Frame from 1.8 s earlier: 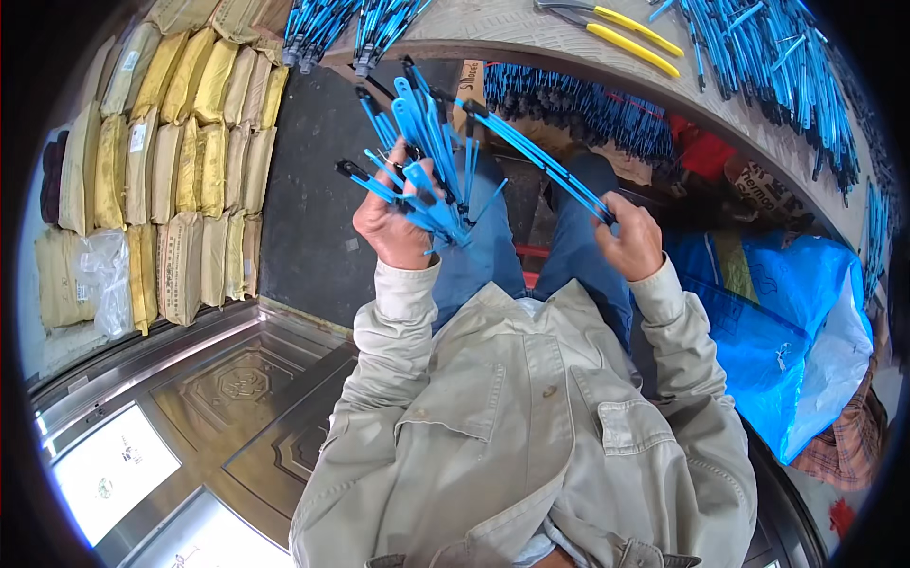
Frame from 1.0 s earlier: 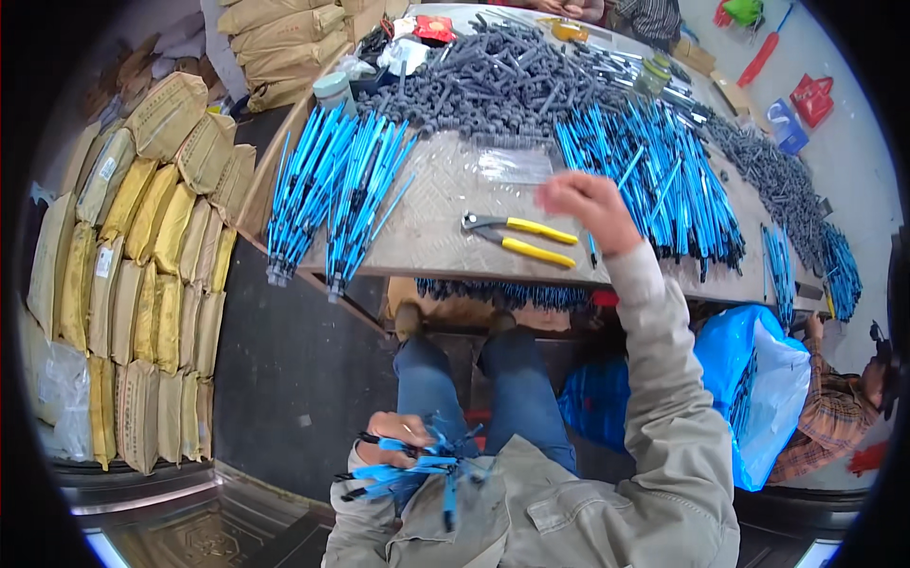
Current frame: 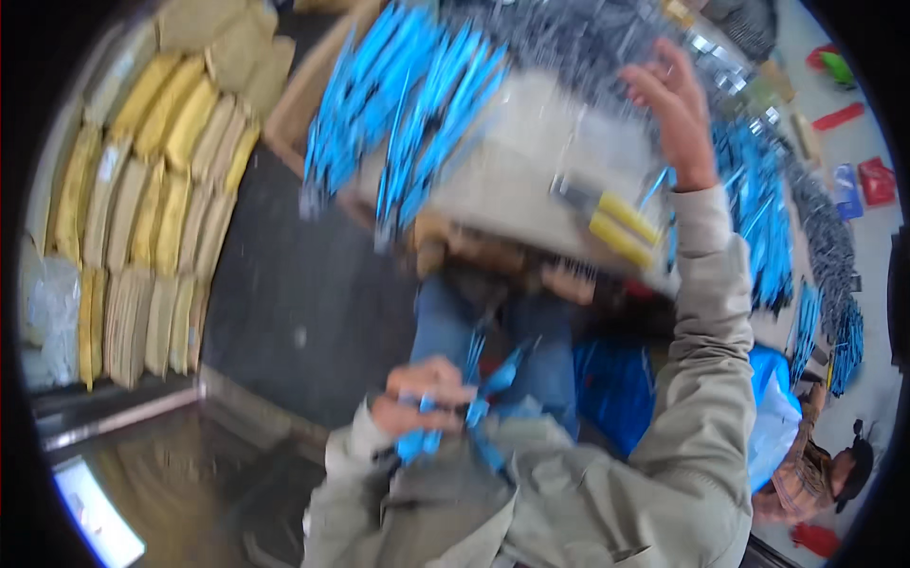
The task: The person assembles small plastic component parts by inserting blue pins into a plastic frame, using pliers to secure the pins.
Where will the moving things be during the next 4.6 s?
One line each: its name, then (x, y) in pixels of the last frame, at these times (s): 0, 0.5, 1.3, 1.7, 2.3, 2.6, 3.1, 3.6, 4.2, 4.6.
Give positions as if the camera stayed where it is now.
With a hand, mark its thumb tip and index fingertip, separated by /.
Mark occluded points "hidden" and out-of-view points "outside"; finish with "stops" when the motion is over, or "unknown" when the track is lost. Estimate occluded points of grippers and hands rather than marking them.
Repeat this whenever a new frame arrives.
blue umbrella rib assembly: (458, 412) (530, 313) (519, 304) (523, 290) (523, 304) (523, 300) (523, 302) (528, 280) (519, 302) (516, 303)
gray notched plastic tube: (657, 68) (673, 124) (529, 286) (533, 274) (536, 294) (532, 285) (532, 287) (537, 258) (526, 284) (522, 290)
left hand: (453, 428)/(470, 401) (513, 329)/(556, 293) (512, 318)/(533, 271) (518, 308)/(529, 260) (519, 321)/(517, 278) (516, 308)/(507, 270) (515, 310)/(504, 276) (523, 293)/(505, 263) (514, 316)/(492, 280) (509, 322)/(488, 290)
right hand: (629, 78)/(642, 44) (694, 144)/(678, 57) (589, 283)/(554, 204) (562, 299)/(533, 216) (543, 273)/(528, 266) (535, 267)/(530, 260) (533, 279)/(530, 272) (536, 242)/(540, 241) (533, 266)/(536, 261) (532, 275)/(529, 266)

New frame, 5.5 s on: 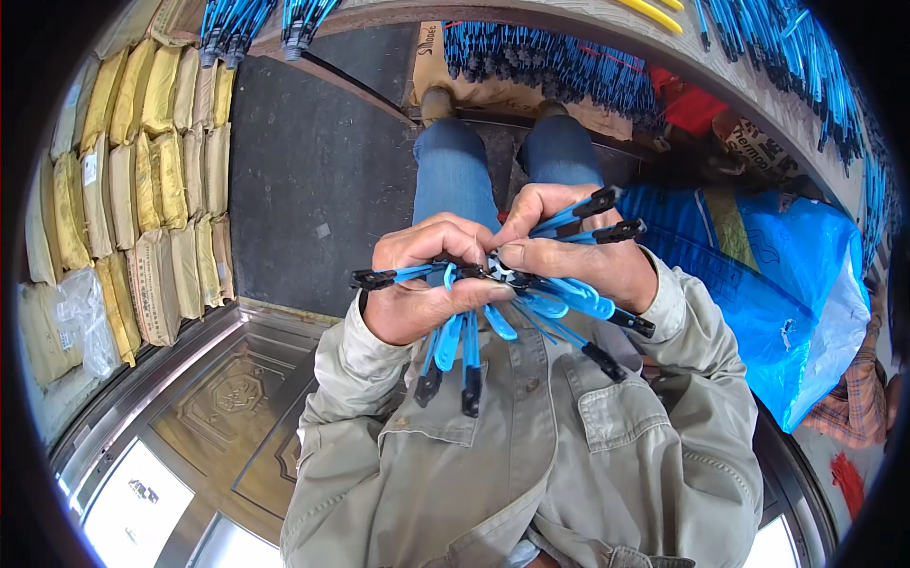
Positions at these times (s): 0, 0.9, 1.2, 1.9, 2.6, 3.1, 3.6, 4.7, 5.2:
blue umbrella rib assembly: (500, 287) (512, 308) (511, 303) (515, 317) (508, 331) (497, 284) (444, 228) (517, 303) (477, 316)
gray notched plastic tube: (503, 268) (522, 291) (520, 288) (523, 305) (521, 320) (514, 279) (454, 235) (516, 306) (472, 319)
left hand: (501, 299)/(474, 269) (500, 317)/(525, 271) (498, 319)/(516, 271) (500, 315)/(506, 283) (488, 314)/(493, 294) (482, 266)/(484, 239) (467, 283)/(391, 213) (492, 329)/(505, 279) (492, 359)/(476, 289)
right hand: (514, 261)/(508, 250) (520, 322)/(535, 257) (516, 316)/(535, 258) (517, 337)/(532, 283) (521, 350)/(527, 302) (505, 316)/(506, 260) (448, 257)/(470, 217) (516, 341)/(526, 289) (507, 340)/(500, 293)

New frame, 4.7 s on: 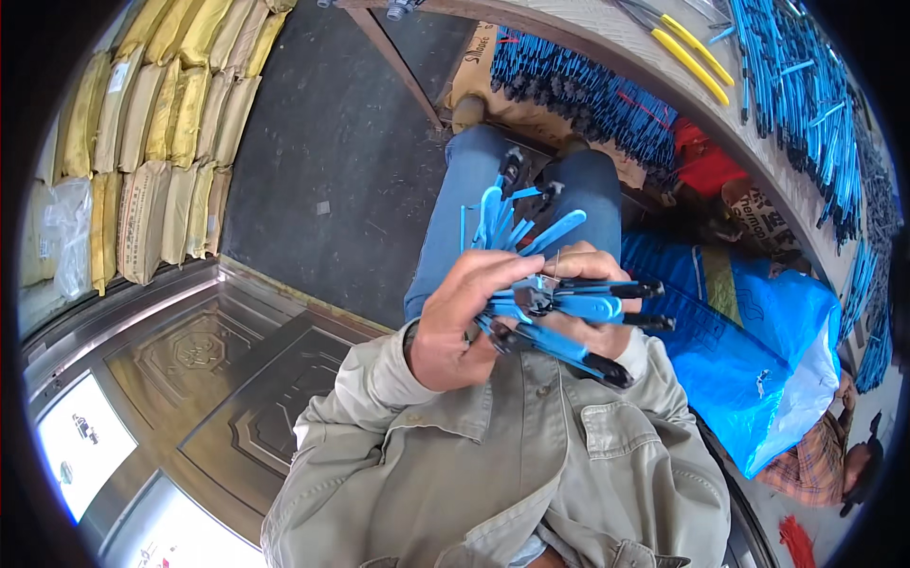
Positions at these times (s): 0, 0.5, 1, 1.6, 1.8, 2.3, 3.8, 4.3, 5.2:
blue umbrella rib assembly: (537, 291) (498, 300) (469, 353) (484, 355) (491, 355) (492, 305) (466, 253) (449, 257) (469, 295)
gray notched plastic tube: (536, 294) (492, 303) (458, 335) (474, 341) (480, 346) (477, 302) (456, 250) (442, 258) (466, 291)
yellow-handled pliers: (682, 48) (682, 48) (682, 48) (682, 48) (682, 48) (682, 48) (570, 187) (544, 227) (565, 289)
left hand: (510, 315)/(532, 264) (507, 344)/(503, 272) (481, 374)/(476, 309) (511, 361)/(499, 313) (510, 361)/(503, 321) (513, 298)/(498, 270) (500, 280)/(481, 225) (494, 280)/(466, 232) (503, 331)/(517, 257)
right hand: (531, 330)/(547, 278) (524, 327)/(520, 283) (480, 348)/(481, 333) (491, 342)/(507, 334) (498, 328)/(516, 321) (496, 281)/(515, 281) (579, 164)/(550, 157) (552, 219)/(541, 203) (598, 311)/(579, 257)

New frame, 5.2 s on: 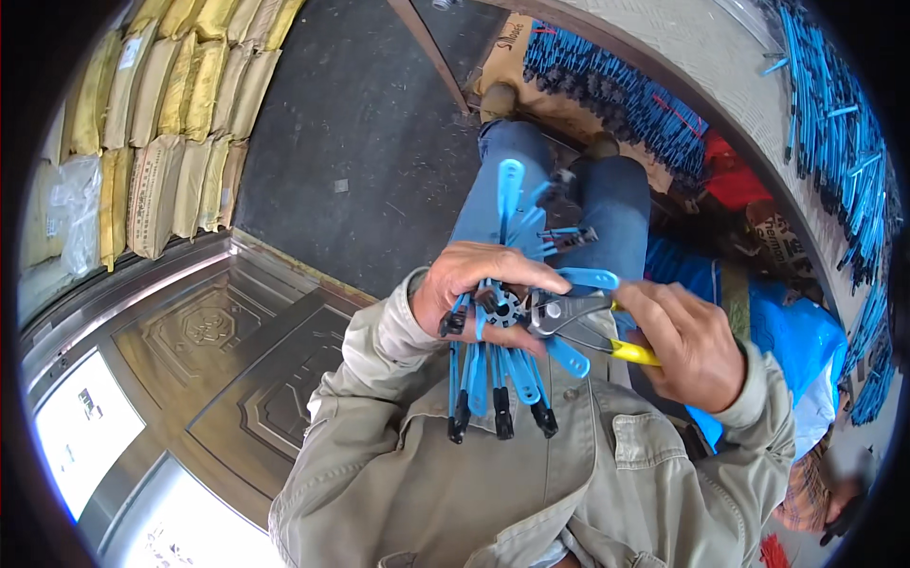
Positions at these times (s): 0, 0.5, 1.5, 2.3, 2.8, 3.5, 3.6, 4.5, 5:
blue umbrella rib assembly: (505, 312) (501, 303) (484, 293) (500, 293) (519, 329) (464, 142) (416, 51) outside outside
gray notched plastic tube: (502, 308) (494, 299) (489, 281) (502, 281) (516, 300) (461, 214) (447, 195) hidden hidden
yellow-handled pliers: (604, 324) (596, 316) (580, 276) (593, 271) (630, 311) (691, 137) (747, 89) (760, 63) (760, 63)
left hand: (534, 350)/(559, 281) (530, 343)/(548, 276) (537, 326)/(525, 256) (547, 326)/(536, 253) (540, 355)/(542, 288) (465, 175)/(463, 121) (374, 39)/outside unknown
right hand: (628, 338)/(619, 287) (631, 322)/(628, 275) (617, 292)/(608, 264) (609, 287)/(638, 269) (663, 348)/(673, 312) (686, 180)/(719, 168) (731, 124)/(761, 121) (778, 67)/(788, 75) (834, 81)/(832, 89)

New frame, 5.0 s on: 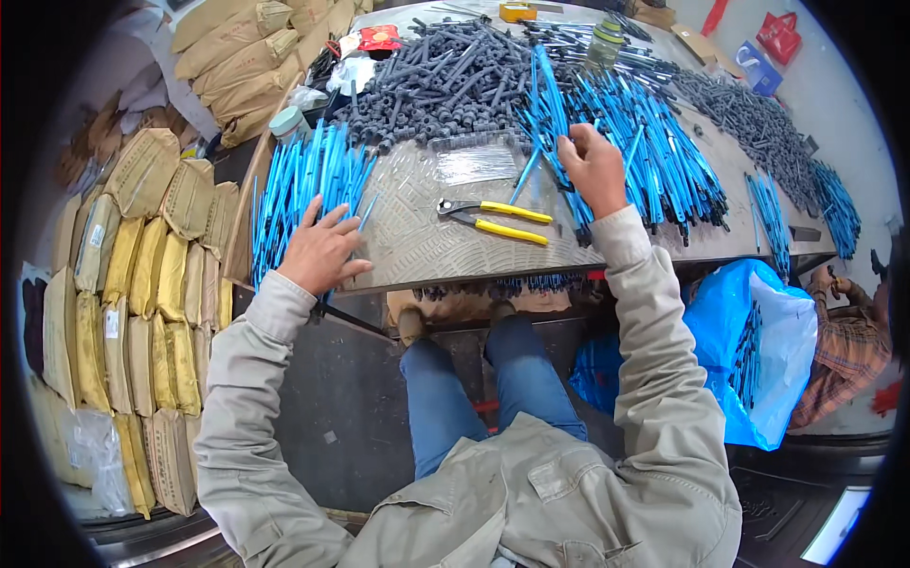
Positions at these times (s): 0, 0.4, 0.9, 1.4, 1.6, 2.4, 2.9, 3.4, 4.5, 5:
blue umbrella rib assembly: (301, 206) (282, 225) (282, 225) (282, 225) (282, 225) (282, 225) (282, 225) hidden hidden hidden
bunch of blue folding ribs: (557, 135) (555, 220) (480, 368) (374, 373) (365, 367) (395, 361) (438, 366) (470, 329) (452, 342) (491, 364)
blue folding rib: hidden hidden hidden hidden hidden hidden (600, 86) (554, 285) hidden hidden
blue umbrella rib assembly: (346, 192) (346, 192) (346, 192) (346, 192) (395, 224) (363, 231) stops
left hand: (370, 270)/(367, 236) (461, 290)/(462, 274) (448, 323)/(461, 325) (348, 347)/(356, 338) (332, 345)/(344, 336) (361, 326)/(364, 314) (409, 327)/(416, 318) (433, 296)/(443, 280) (407, 309)/(413, 302) (456, 360)/(479, 347)
right hand: (558, 146)/(565, 150) (549, 259)/(544, 249) (499, 352)/(494, 351) (458, 249)/(460, 220) (401, 229)/(411, 205) (512, 143)/(517, 143) (592, 123)/(594, 121) (509, 282)/(520, 265) (490, 302)/(488, 289) (643, 105)/(659, 109)

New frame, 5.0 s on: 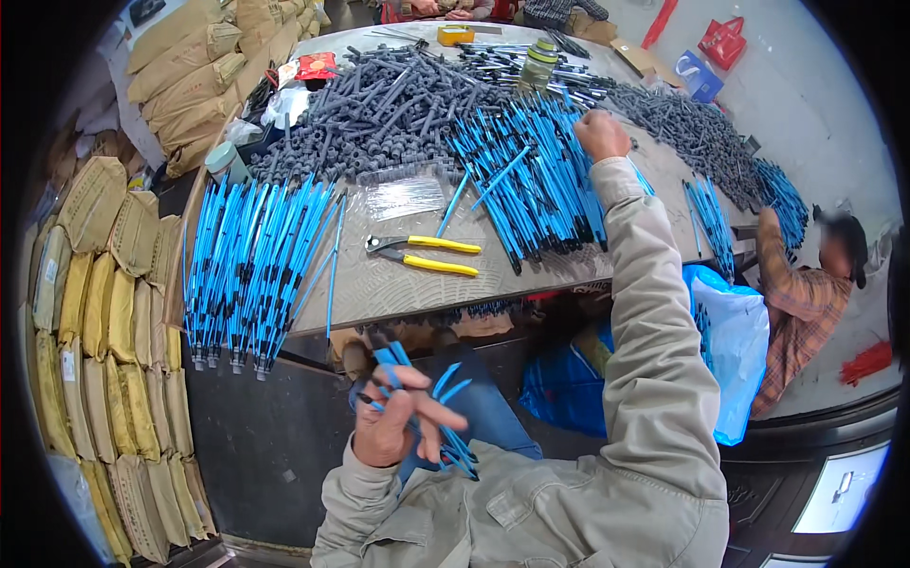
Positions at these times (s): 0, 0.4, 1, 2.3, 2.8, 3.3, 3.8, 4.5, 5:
bunch of blue folding ribs: (424, 405) (459, 384) (552, 374) (474, 356) (488, 380) (445, 315) (433, 361) (468, 328) (434, 352)
blue folding rib: hidden hidden hidden (629, 202) (635, 184) (517, 347) hidden hidden hidden
blue folding rib: hidden hidden hidden hidden hidden hidden (585, 185) (571, 316) hidden
left hand: (388, 403)/(409, 389) (454, 368)/(472, 375) (574, 344)/(581, 359) (461, 306)/(467, 305) (475, 327)/(499, 333) (437, 282)/(439, 268) (405, 325)/(431, 323) (463, 289)/(484, 282) (424, 304)/(424, 291)
right hand: (573, 123)/(591, 126) (647, 104)/(640, 105) (625, 127)/(621, 128) (631, 227)/(634, 230) (627, 231)/(628, 237) (521, 385)/(524, 377) (584, 169)/(591, 173) (590, 330)/(596, 320) (614, 189)/(617, 188)

